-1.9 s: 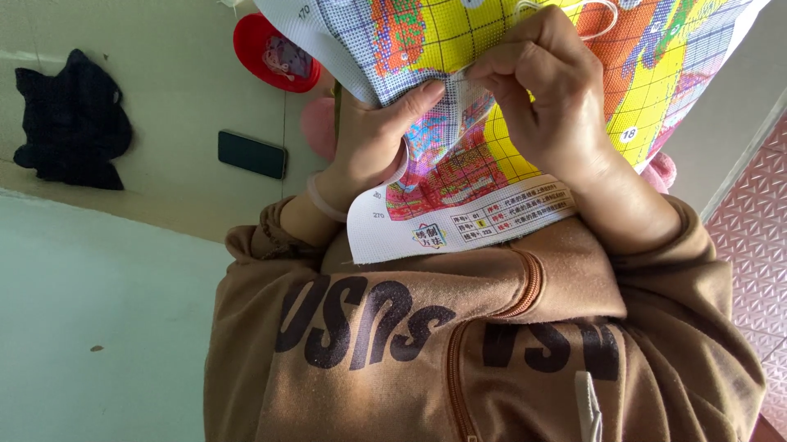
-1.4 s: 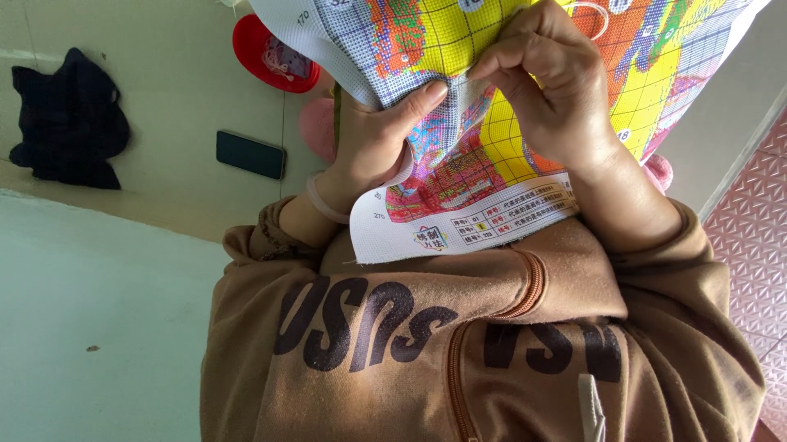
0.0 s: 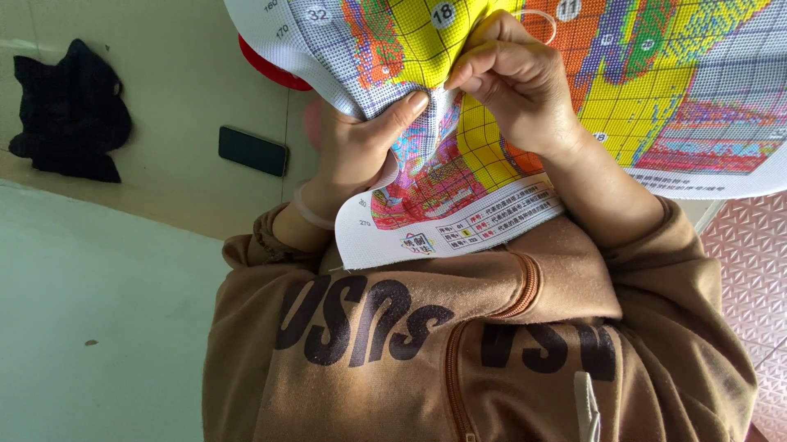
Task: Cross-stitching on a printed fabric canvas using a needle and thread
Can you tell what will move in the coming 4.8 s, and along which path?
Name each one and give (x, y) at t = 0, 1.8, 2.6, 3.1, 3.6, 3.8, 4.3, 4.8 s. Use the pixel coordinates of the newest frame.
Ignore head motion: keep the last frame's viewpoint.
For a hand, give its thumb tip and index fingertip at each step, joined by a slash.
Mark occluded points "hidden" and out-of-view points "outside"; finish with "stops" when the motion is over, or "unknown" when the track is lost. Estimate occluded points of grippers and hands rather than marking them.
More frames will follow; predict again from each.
printed cross-stitch canvas: (514, 98) (511, 84) (516, 85) (518, 83) (516, 86) (516, 86) (514, 86) (520, 82)
needle with white thread: (443, 87) hidden (446, 79) (448, 82) (448, 81) (447, 82) (443, 84) (534, 118)
left hand: (425, 98)/(412, 58) (425, 82)/(407, 44) (426, 88)/(411, 48) stops

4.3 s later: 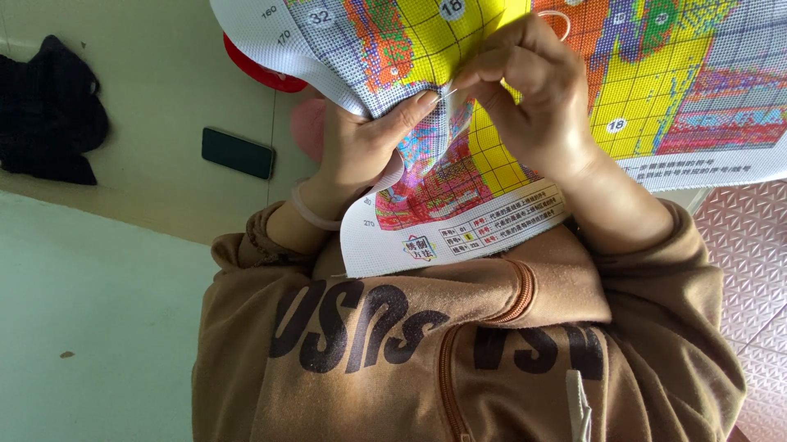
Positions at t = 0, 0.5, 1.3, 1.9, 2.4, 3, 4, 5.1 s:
needle with white thread: (448, 93) (537, 130) (457, 96) (452, 97) (454, 97) (455, 97) hidden (456, 101)
right hand: (463, 69)/(462, 80) (535, 103)/(550, 137) (485, 96)/(471, 91) (478, 98)/(466, 89) (468, 77)/(464, 90) (464, 79)/(463, 91) outside/(673, 47) (477, 99)/(470, 94)

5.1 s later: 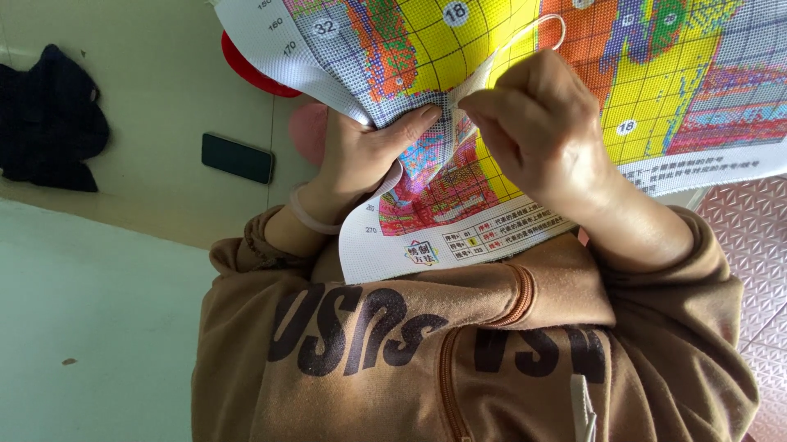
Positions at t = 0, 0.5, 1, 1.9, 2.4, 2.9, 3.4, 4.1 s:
needle with white thread: (455, 106) (455, 103) (454, 104) (452, 111) (450, 115) (451, 111) (453, 110) (439, 118)
left hand: (437, 107)/(426, 68) (436, 115)/(428, 93) (437, 117)/(430, 95) (424, 142)/(423, 104) (436, 114)/(421, 76) (434, 115)/(417, 72) (431, 132)/(427, 114) (429, 137)/(431, 117)
right hand: (476, 103)/(469, 99) (466, 80)/(463, 98) (464, 85)/(461, 99) unknown

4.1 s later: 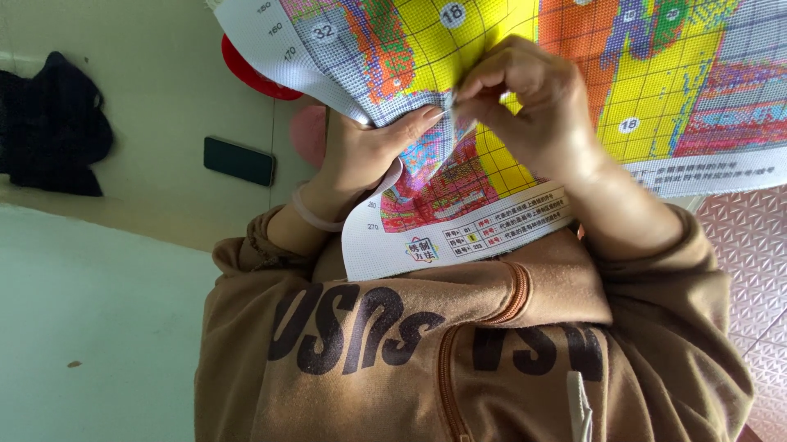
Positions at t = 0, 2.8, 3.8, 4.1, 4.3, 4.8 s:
needle with white thread: (441, 113) hidden (451, 93) stops
left hand: (431, 132)/(433, 112) (432, 101)/(411, 66) (434, 98)/(415, 54) (434, 98)/(414, 66) (435, 93)/(413, 56) (435, 93)/(412, 49)
right hand: (457, 98)/(468, 94) (773, 40)/(719, 60) (483, 94)/(466, 88) (470, 69)/(467, 81) stops

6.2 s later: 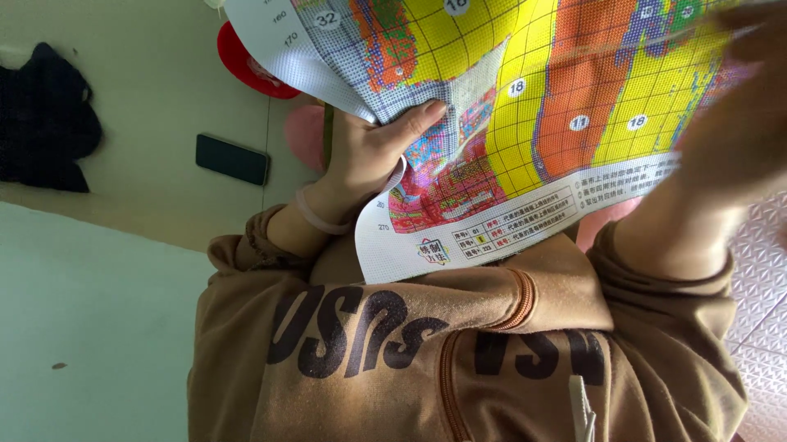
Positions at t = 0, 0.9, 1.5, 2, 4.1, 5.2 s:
needle with white thread: (436, 114) (451, 103) (456, 107) (454, 108) (563, 120) (456, 111)
left hand: (442, 111)/(420, 85) (439, 105)/(429, 71) (440, 109)/(430, 73) (436, 110)/(415, 60) (436, 114)/(406, 64) (438, 113)/(418, 67)
right hand: outside/(720, 55) (482, 104)/(464, 99) (475, 95)/(478, 98) (471, 84)/(465, 97) (627, 94)/(572, 108) (474, 105)/(465, 103)

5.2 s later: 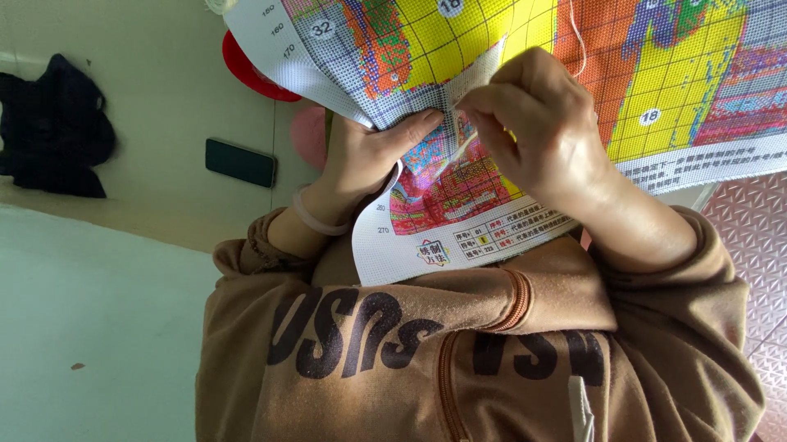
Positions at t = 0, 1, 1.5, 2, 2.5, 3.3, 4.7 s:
needle with white thread: (455, 109) (452, 107) (438, 138) (446, 123) (453, 108) (456, 102) (450, 108)
left hand: (438, 111)/(416, 65) (388, 110)/(418, 102) (439, 110)/(427, 70) (425, 127)/(426, 94) (443, 110)/(425, 69) stops
right hand: (473, 103)/(465, 101) (467, 83)/(463, 96) (464, 134)/(456, 148) unknown

